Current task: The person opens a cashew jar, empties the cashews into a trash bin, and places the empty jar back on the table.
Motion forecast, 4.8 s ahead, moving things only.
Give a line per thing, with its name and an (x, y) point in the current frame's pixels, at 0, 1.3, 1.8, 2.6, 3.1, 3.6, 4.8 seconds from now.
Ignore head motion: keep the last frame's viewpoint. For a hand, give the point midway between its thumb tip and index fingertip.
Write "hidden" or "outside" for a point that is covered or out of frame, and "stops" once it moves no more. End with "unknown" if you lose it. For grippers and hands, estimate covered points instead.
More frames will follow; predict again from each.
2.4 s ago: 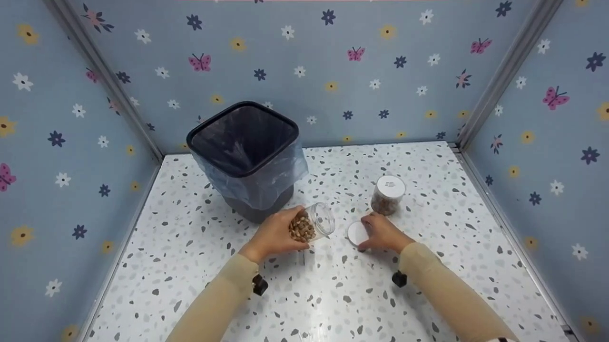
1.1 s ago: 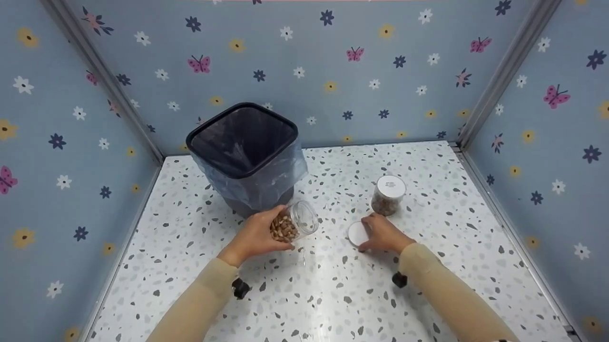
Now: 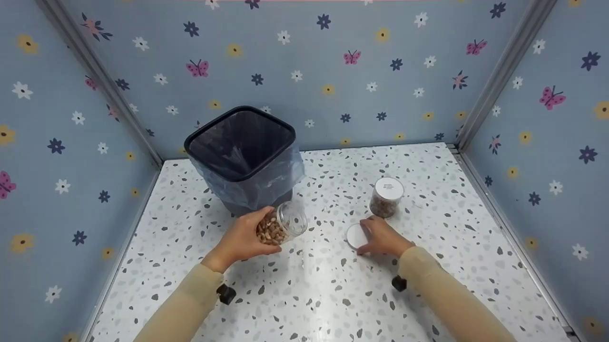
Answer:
clear plastic cashew jar: (281, 224) (263, 220) (257, 218) (250, 216) (246, 216) (243, 215) (237, 215)
left hand: (273, 224) (257, 221) (252, 219) (244, 217) (240, 218) (238, 219) (231, 217)
right hand: (351, 232) (353, 231) (353, 232) (347, 220) (333, 204) (323, 191) (299, 169)

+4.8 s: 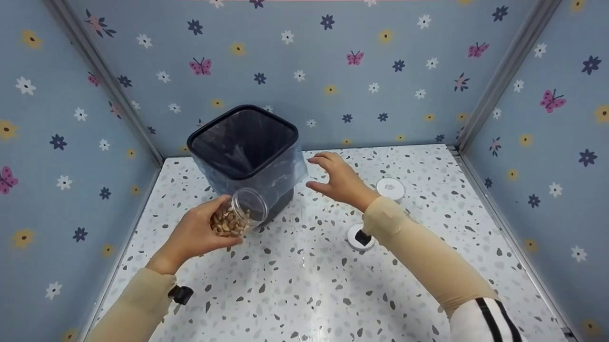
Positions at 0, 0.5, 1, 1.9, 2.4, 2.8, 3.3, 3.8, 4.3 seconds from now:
clear plastic cashew jar: (239, 213) (234, 212) (229, 212) (224, 205) (221, 197) (215, 186) (210, 173) (204, 165) (199, 158)
left hand: (233, 215) (228, 214) (223, 214) (220, 208) (216, 200) (210, 189) (208, 178) (201, 170) (195, 163)
right hand: (302, 168) (286, 160) (272, 154) (266, 152) stops

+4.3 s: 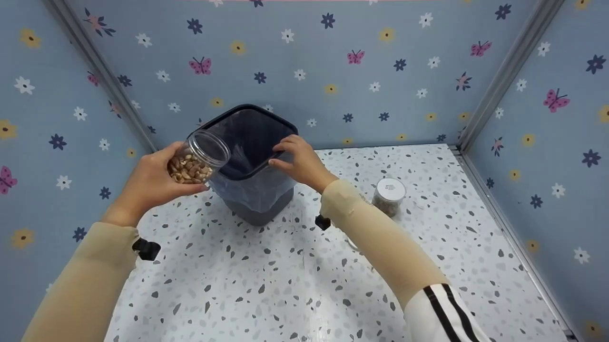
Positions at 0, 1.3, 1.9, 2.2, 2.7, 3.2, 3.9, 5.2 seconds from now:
clear plastic cashew jar: (198, 158) (195, 145) (197, 141) (199, 140) (200, 141) stops
left hand: (194, 163) (188, 151) (187, 146) (187, 143) (187, 141) (186, 138) (190, 135) (191, 133)

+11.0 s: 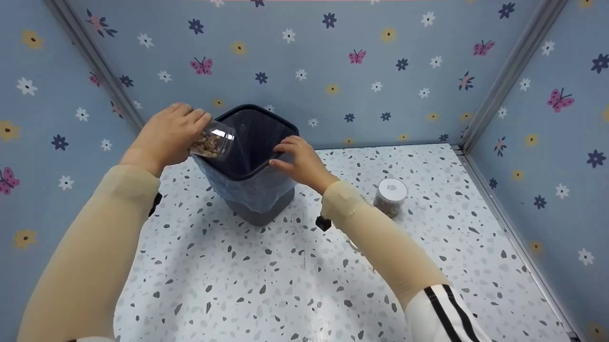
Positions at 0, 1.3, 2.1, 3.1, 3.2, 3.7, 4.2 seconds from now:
clear plastic cashew jar: (210, 139) (211, 139) (206, 139) (202, 138) (201, 137) (195, 137) (187, 141)
left hand: (192, 124) (194, 123) (187, 131) (186, 134) (186, 134) (183, 138) (179, 145)

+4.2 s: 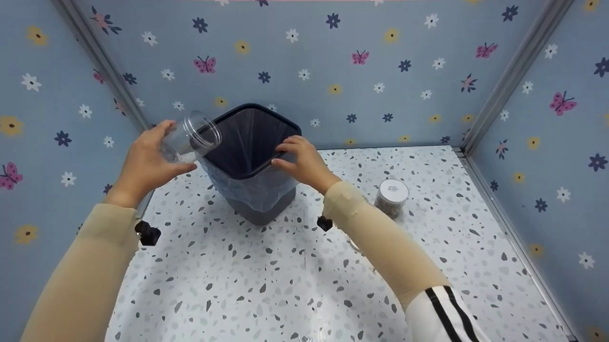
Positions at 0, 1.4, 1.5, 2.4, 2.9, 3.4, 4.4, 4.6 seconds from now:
clear plastic cashew jar: (190, 139) (181, 160) (181, 162) (179, 182) (181, 191) (183, 199) (191, 212) (193, 215)
left hand: (182, 143) (178, 162) (177, 164) (179, 182) (180, 193) (181, 201) (189, 215) (192, 217)

